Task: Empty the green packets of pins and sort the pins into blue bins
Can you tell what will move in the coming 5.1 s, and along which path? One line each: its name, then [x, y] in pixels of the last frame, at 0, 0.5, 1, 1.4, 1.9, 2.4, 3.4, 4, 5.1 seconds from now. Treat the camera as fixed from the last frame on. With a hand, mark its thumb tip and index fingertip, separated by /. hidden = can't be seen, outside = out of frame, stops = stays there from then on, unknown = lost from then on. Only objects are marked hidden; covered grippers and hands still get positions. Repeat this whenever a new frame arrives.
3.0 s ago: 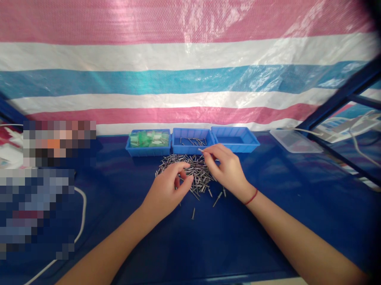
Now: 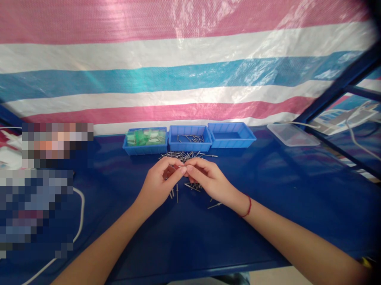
thin metal pin: [184, 166] [186, 166] [195, 145] hidden hidden hidden hidden hidden hidden
thin metal pin: [214, 206] [214, 206] [214, 206] [217, 202] [210, 193] hidden hidden hidden hidden
left hand: [186, 170]/[183, 169] [184, 168]/[184, 166] [185, 170]/[187, 161] [218, 219]/[219, 213] [202, 197]/[205, 197] [179, 171]/[171, 157] [170, 160]/[167, 146] [165, 158]/[163, 144] [163, 158]/[165, 144]
right hand: [186, 168]/[183, 174] [187, 171]/[188, 168] [199, 152]/[196, 149] [204, 147]/[201, 137] [204, 152]/[199, 147] [204, 160]/[199, 162] [203, 152]/[200, 153] [198, 152]/[195, 153] [199, 155]/[195, 156]

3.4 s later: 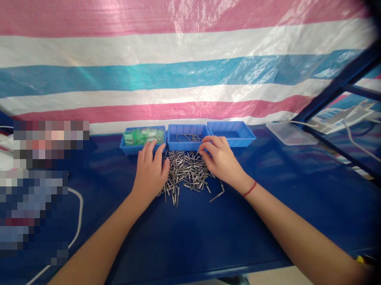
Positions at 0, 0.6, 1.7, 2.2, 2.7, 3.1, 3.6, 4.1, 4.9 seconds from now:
left hand: [169, 160]/[166, 146] [163, 158]/[161, 144] [162, 159]/[164, 144] [179, 164]/[176, 152] [180, 168]/[181, 158] [168, 157]/[167, 144] [168, 158]/[166, 145] [185, 170]/[187, 172] [180, 173]/[181, 175]
right hand: [203, 152]/[199, 153] [198, 152]/[195, 153] [199, 155]/[195, 156] [201, 144]/[197, 145] [199, 147]/[195, 150] [199, 150]/[195, 152] [200, 152]/[195, 153] [189, 169]/[187, 162] [190, 172]/[185, 171]

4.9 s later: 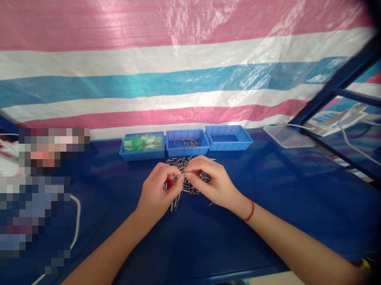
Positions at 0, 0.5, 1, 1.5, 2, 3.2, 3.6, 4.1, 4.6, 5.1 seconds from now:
left hand: [179, 177]/[179, 179] [181, 179]/[184, 174] [182, 180]/[186, 170] [176, 174]/[180, 170] [173, 172]/[177, 169] [184, 180]/[180, 164] [191, 182]/[186, 165] [184, 176]/[186, 175] [182, 173]/[183, 171] [184, 175]/[186, 170]
right hand: [188, 177]/[184, 175] [187, 180]/[181, 182] [215, 139]/[212, 133] [217, 144]/[213, 148] [216, 162]/[214, 167] [206, 172]/[205, 173] [199, 168]/[194, 169] [191, 174]/[187, 176] [186, 173]/[185, 172] [190, 173]/[182, 170]

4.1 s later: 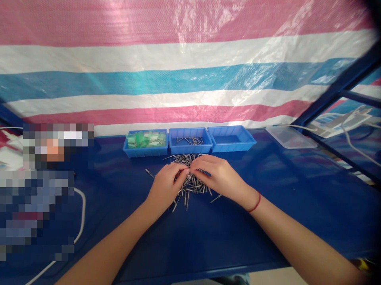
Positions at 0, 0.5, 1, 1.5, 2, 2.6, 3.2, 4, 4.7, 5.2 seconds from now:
thin metal pin: [189, 169] [188, 165] [188, 167] [188, 166] [195, 150] hidden hidden hidden hidden hidden
thin metal pin: hidden hidden hidden hidden hidden hidden hidden [217, 205] [220, 217] hidden
left hand: [187, 172]/[189, 172] [186, 169]/[186, 168] [187, 171]/[189, 166] [185, 170]/[187, 168] [181, 166]/[180, 157] [160, 180]/[161, 171] [194, 200]/[183, 164] [182, 167]/[180, 156] [221, 226]/[223, 220] [183, 170]/[182, 169]
right hand: [194, 170]/[190, 172] [189, 169]/[188, 168] [193, 169]/[186, 165] [193, 169]/[186, 166] [200, 154]/[193, 155] [212, 180]/[208, 178] [198, 200]/[203, 164] [192, 176]/[193, 175] [193, 166]/[191, 169] [199, 161]/[199, 164]

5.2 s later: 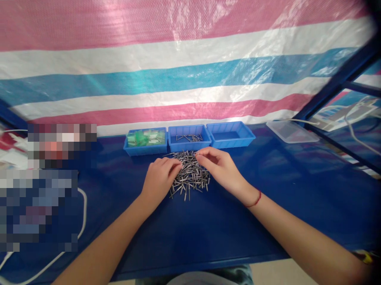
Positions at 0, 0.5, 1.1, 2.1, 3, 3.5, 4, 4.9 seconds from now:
thin metal pin: hidden [186, 170] [188, 170] [201, 136] hidden hidden hidden hidden
left hand: [181, 167]/[181, 166] [190, 176]/[190, 182] [185, 174]/[186, 172] [182, 171]/[183, 163] [181, 177]/[186, 174] [184, 176]/[188, 173] [186, 175]/[187, 172] [185, 175]/[190, 176]
right hand: [196, 157]/[197, 160] [188, 173]/[185, 170] [191, 173]/[186, 171] [206, 140]/[203, 139] [208, 180]/[209, 181] [213, 167]/[214, 169] [189, 175]/[189, 177] [191, 179]/[189, 176]

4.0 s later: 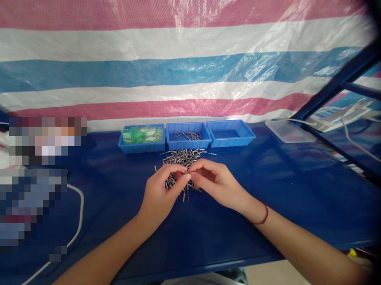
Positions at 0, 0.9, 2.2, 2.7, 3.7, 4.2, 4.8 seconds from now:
thin metal pin: hidden hidden hidden [188, 166] [190, 171] [188, 173] [192, 150]
left hand: [186, 175]/[187, 172] [185, 175]/[190, 176] [181, 167]/[183, 165] [185, 171]/[186, 170] [192, 176]/[193, 175] [186, 175]/[185, 176] [183, 171]/[178, 157]
right hand: [190, 176]/[189, 177] [192, 181]/[190, 177] [198, 164]/[193, 167] [190, 167]/[188, 166] [191, 175]/[190, 175] [196, 176]/[187, 172] [198, 156]/[191, 153]

